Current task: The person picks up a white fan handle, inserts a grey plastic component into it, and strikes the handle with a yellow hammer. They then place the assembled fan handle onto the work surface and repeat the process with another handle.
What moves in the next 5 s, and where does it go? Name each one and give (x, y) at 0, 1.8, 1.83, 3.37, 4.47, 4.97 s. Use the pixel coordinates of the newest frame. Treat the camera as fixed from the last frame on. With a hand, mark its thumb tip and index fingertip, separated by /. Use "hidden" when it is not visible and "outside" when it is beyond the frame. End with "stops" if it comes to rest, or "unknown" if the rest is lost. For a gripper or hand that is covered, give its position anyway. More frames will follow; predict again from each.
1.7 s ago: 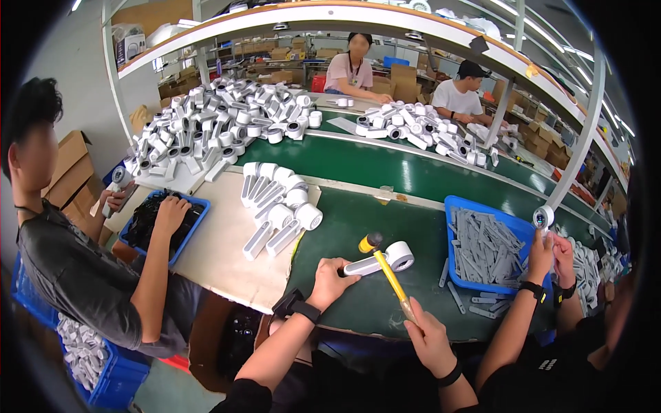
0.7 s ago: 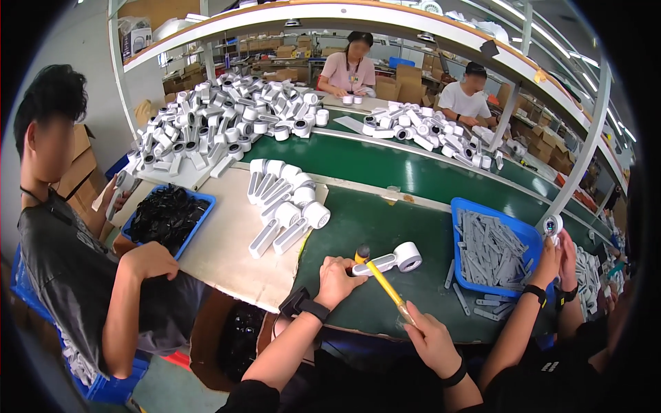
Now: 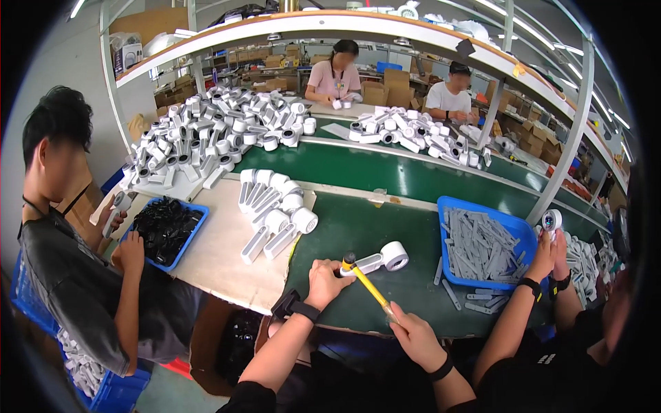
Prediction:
yellow hammer: (374, 292) (371, 288) (374, 286) (386, 280) (386, 283) (385, 277)
white fan handle: (376, 261) (354, 262) (354, 261) (310, 236) (288, 226) (288, 226)
left hand: (352, 281)/(345, 270) (343, 278)/(335, 272) (343, 278)/(336, 272) (302, 249)/(294, 238) (330, 295)/(322, 299) (340, 294)/(330, 299)

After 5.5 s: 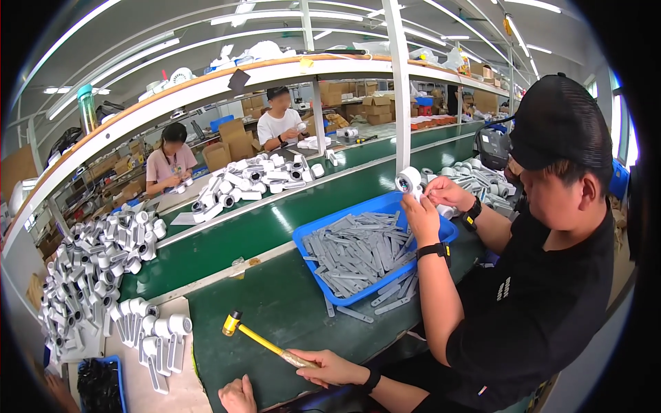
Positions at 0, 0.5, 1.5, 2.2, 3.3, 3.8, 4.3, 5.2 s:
yellow hammer: (266, 344) (265, 342) (271, 343) (275, 339) (335, 315) (313, 343) (285, 359) (271, 371)
white fan handle: (415, 189) (415, 189) (415, 189) (415, 189) (295, 301) (267, 331) (258, 336) (253, 338)
grey plastic strip: hidden hidden hidden hidden hidden (254, 348) (241, 359) (239, 356)
left hand: (247, 376)/(247, 390) (248, 376)/(246, 392) (257, 388)/(251, 398) (255, 381)/(250, 393) (330, 329)/(317, 311) (268, 357)/(253, 342) (258, 357)/(248, 352) (254, 367)/(243, 363)
right hand: (298, 373)/(286, 351) (299, 374)/(288, 351) (303, 378)/(290, 352) (303, 371)/(293, 350) (355, 364)/(351, 332) (349, 376)/(337, 351) (332, 379)/(313, 359) (319, 386)/(296, 368)

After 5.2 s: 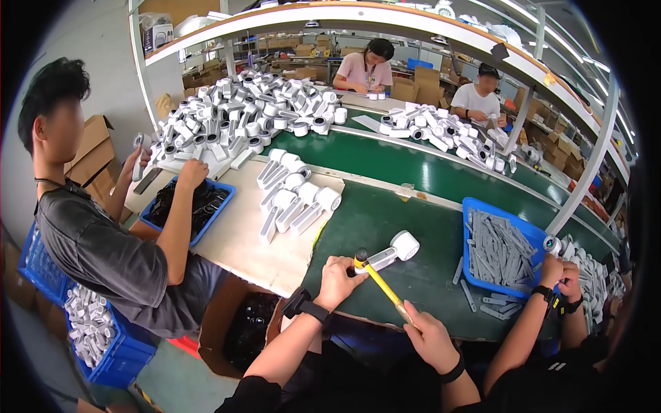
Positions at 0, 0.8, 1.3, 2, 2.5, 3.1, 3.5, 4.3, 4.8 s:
yellow hammer: (387, 290) (401, 286) (415, 282) (421, 281) (431, 282) stops
white fan handle: (390, 254) (390, 256) (389, 257) (371, 252) (358, 246) stops
grey plastic strip: (380, 259) (371, 265) (377, 264) (379, 283) (379, 283) (379, 283) (383, 289) (355, 247) (357, 245)
left hand: (363, 277)/(356, 268) (366, 278)/(361, 268) (365, 277)/(361, 266) (337, 254)/(347, 254) (371, 276)/(361, 267) (353, 284)/(362, 273) (368, 293)/(374, 284) (343, 251)/(339, 239) (347, 250)/(341, 241)
right hand: (408, 329)/(409, 302) (418, 330)/(421, 304) (424, 322)/(432, 296) (424, 325)/(434, 299) (432, 319)/(442, 296) (431, 319)/(442, 295) (430, 320)/(442, 297) stops

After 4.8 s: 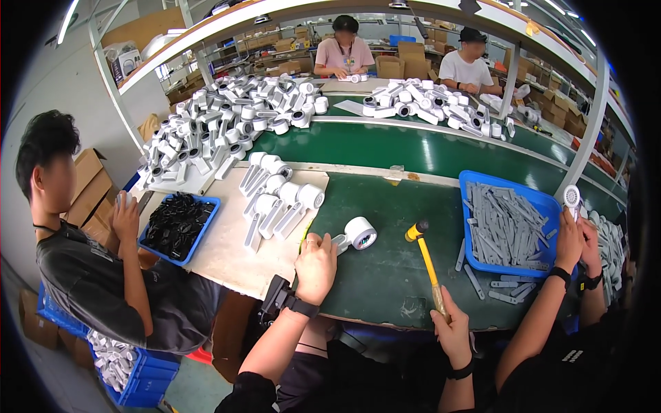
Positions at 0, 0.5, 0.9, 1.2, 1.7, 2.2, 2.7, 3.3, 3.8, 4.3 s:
yellow hammer: (429, 265) (424, 268) (390, 271) (376, 262) (373, 244) (363, 255) (354, 266) (361, 264) (361, 266) (353, 261)
grey plastic strip: (338, 244) (337, 243) (337, 244) (334, 244) (335, 245) (327, 250) (321, 250) (323, 251) (321, 252) (318, 255)
left hand: (335, 247)/(328, 238) (333, 246)/(327, 241) (333, 246)/(328, 238) (336, 243)/(333, 235) (337, 242)/(333, 237) (332, 258)/(320, 248) (333, 256)/(323, 249) (334, 257)/(326, 249) (333, 259)/(325, 249) (324, 266)/(316, 255)
right hand: (433, 314)/(442, 288) (432, 316)/(440, 291) (408, 316)/(413, 287) (397, 304)/(399, 275) (396, 293)/(395, 262) (390, 302)/(387, 270) (384, 307)/(379, 278) (389, 304)/(382, 275) (389, 302)/(386, 273) (383, 309)/(377, 278)

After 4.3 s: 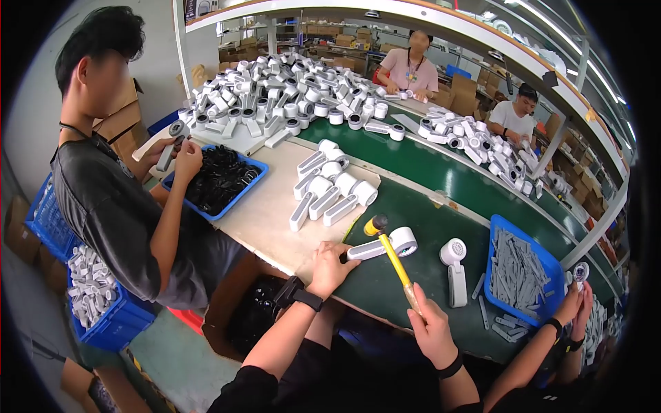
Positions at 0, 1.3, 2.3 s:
yellow hammer: (398, 264) (400, 270) (427, 282)
white fan handle: (383, 248) (383, 246) (357, 210)
grey plastic strip: (366, 250) (367, 251) (346, 213)
left hand: (357, 263)/(352, 250) (358, 263)/(351, 251) (344, 223)/(333, 206)
right hand: (412, 315)/(416, 285) (410, 317)/(415, 289) (429, 328)/(440, 304)

